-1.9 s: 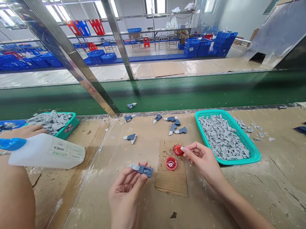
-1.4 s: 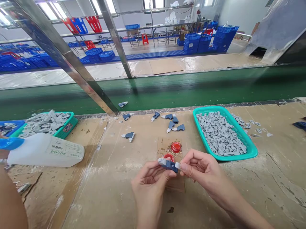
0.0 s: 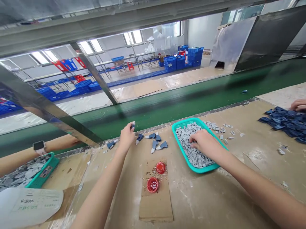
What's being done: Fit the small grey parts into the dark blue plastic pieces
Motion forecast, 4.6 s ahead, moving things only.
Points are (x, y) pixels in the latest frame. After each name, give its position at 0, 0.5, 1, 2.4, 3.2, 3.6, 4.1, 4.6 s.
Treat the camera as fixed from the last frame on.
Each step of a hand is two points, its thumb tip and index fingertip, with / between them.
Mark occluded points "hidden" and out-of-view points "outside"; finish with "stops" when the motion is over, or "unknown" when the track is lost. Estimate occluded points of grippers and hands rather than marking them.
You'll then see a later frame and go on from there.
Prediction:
dark blue plastic piece with grey tip: (133, 125) (112, 135) (83, 149) (83, 149) (83, 149) (83, 149) (83, 149) hidden
dark blue plastic piece with grey tip: (139, 138) hidden hidden (140, 200) (155, 201) (162, 195) (135, 140) (143, 126)
small grey part: hidden hidden (174, 155) (151, 196) (166, 197) (171, 194) hidden hidden
right hand: (193, 145)/(192, 144) (187, 133)/(185, 131) (171, 156)/(173, 157) (150, 195)/(158, 198) (163, 200)/(165, 192) (169, 197)/(175, 194) (201, 147)/(199, 148) (198, 149)/(199, 150)

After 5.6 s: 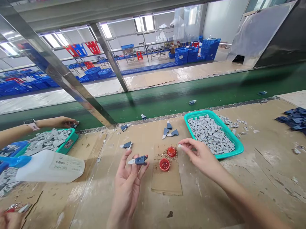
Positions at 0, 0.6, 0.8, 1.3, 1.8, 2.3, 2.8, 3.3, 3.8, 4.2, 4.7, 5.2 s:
dark blue plastic piece with grey tip: (139, 160) (144, 172) (149, 170) (161, 170) (169, 163) (151, 119) (139, 118) (118, 117) stops
dark blue plastic piece with grey tip: (192, 102) (192, 102) (192, 102) (192, 102) (192, 102) (192, 102) (192, 102) (155, 120) (136, 176) (149, 169) (166, 166) (174, 168)
small grey part: (180, 146) (172, 151) (172, 151) (170, 170) (174, 167) hidden hidden hidden hidden hidden hidden hidden
small grey part: hidden hidden hidden hidden hidden hidden hidden (187, 145) (172, 149) (172, 150) (171, 163) (178, 167)
left hand: (137, 163)/(131, 151) (143, 174)/(140, 166) (152, 172)/(144, 161) (164, 172)/(159, 164) (176, 172)/(168, 156) (150, 124)/(150, 116) (156, 107)/(154, 104) (154, 121)/(157, 119) (140, 178)/(132, 175) (150, 172)/(144, 166) (167, 168)/(161, 162) (175, 170)/(171, 163)
right hand: (182, 146)/(180, 146) (170, 150)/(180, 151) (172, 150)/(182, 150) (170, 170)/(181, 164) (172, 167)/(179, 161) (201, 128)/(198, 126) (198, 122)/(200, 125) (189, 144)/(189, 146) (172, 148)/(176, 152) (171, 149)/(175, 153) (170, 162)/(176, 165) (176, 167)/(182, 166)

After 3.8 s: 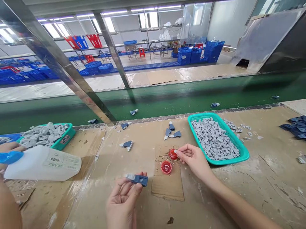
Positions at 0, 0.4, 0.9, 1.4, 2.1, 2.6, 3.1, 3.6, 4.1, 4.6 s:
dark blue plastic piece with grey tip: (138, 179) (150, 172) (168, 169) (176, 171) (173, 152) (154, 116) (149, 111) (142, 114) stops
dark blue plastic piece with grey tip: (215, 105) (215, 105) (215, 105) (215, 105) (215, 105) (215, 105) (215, 105) (180, 101) (159, 135) (130, 180)
small grey part: (175, 151) (175, 152) (176, 167) (182, 171) hidden hidden hidden hidden hidden hidden
left hand: (141, 181)/(132, 177) (152, 175)/(145, 168) (172, 172)/(164, 164) (180, 174)/(175, 167) (183, 153)/(180, 144) (166, 118)/(165, 110) (158, 111)/(157, 107) (170, 105)/(169, 105) unknown
right hand: (175, 151)/(179, 154) (175, 152)/(178, 155) (176, 166)/(181, 169) (181, 171)/(187, 171) (206, 142)/(195, 147) (202, 133)/(200, 131) (200, 134)/(201, 133) (208, 124)/(207, 128) (206, 128)/(197, 126) (174, 148)/(177, 152)

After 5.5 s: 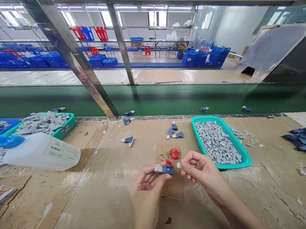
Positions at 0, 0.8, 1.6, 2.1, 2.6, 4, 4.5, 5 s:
dark blue plastic piece with grey tip: (165, 169) (168, 160) (148, 109) stops
dark blue plastic piece with grey tip: (204, 109) (204, 109) (204, 109) (177, 113) (140, 181) (181, 172) (187, 145) (176, 102)
small grey part: (179, 165) (184, 161) hidden hidden hidden hidden hidden hidden
small grey part: hidden hidden hidden (198, 147) (180, 149) (179, 172) hidden hidden
left hand: (169, 173)/(160, 169) (187, 166)/(181, 152) (178, 105)/(176, 101) (171, 116)/(171, 112) (141, 181)/(131, 176) (177, 175)/(170, 170) (173, 149)/(170, 137) (168, 108)/(165, 105)
right hand: (180, 161)/(183, 168) (188, 158)/(190, 162) (211, 129)/(208, 132) (201, 146)/(199, 148) (181, 150)/(182, 152) (179, 170)/(183, 171) (198, 149)/(193, 150) (201, 131)/(201, 130)

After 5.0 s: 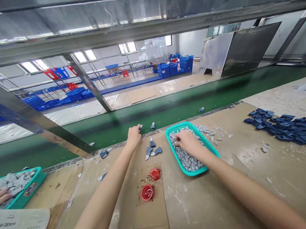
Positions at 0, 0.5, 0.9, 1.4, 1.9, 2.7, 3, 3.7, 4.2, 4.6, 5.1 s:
dark blue plastic piece with grey tip: (140, 127) (81, 157) (81, 157) (81, 157) (81, 157) (81, 157) (81, 157) (81, 157) hidden hidden hidden
dark blue plastic piece with grey tip: (153, 126) (144, 130) (137, 133) (119, 170) outside (110, 227) (125, 219) (140, 209) (157, 183) (132, 131) (125, 135)
dark blue plastic piece with grey tip: (201, 110) (201, 110) (201, 110) (201, 110) (201, 110) (201, 110) (201, 110) (201, 110) (201, 110) (201, 110) (140, 132)
small grey part: hidden hidden (170, 150) (162, 162) (154, 175) (152, 183) (149, 201) (154, 202) hidden hidden hidden
left hand: (144, 130)/(142, 127) (149, 125)/(146, 125) (141, 135)/(142, 132) unknown
right hand: (176, 143)/(176, 143) (181, 138)/(179, 138) (170, 151)/(167, 149) unknown

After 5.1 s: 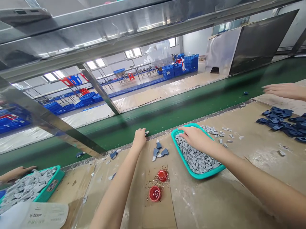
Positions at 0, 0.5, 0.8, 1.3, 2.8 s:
dark blue plastic piece with grey tip: (133, 137) (123, 143) stops
dark blue plastic piece with grey tip: (146, 134) (97, 194) (98, 227) (116, 220) (142, 175)
left hand: (149, 132)/(147, 129) (122, 177)/(119, 173) (118, 219)/(112, 214) (136, 215)/(130, 209) (148, 175)/(146, 163)
right hand: (182, 135)/(179, 133) (164, 175)/(166, 177) (160, 176)/(164, 177) (159, 177)/(164, 179) (181, 164)/(179, 164)

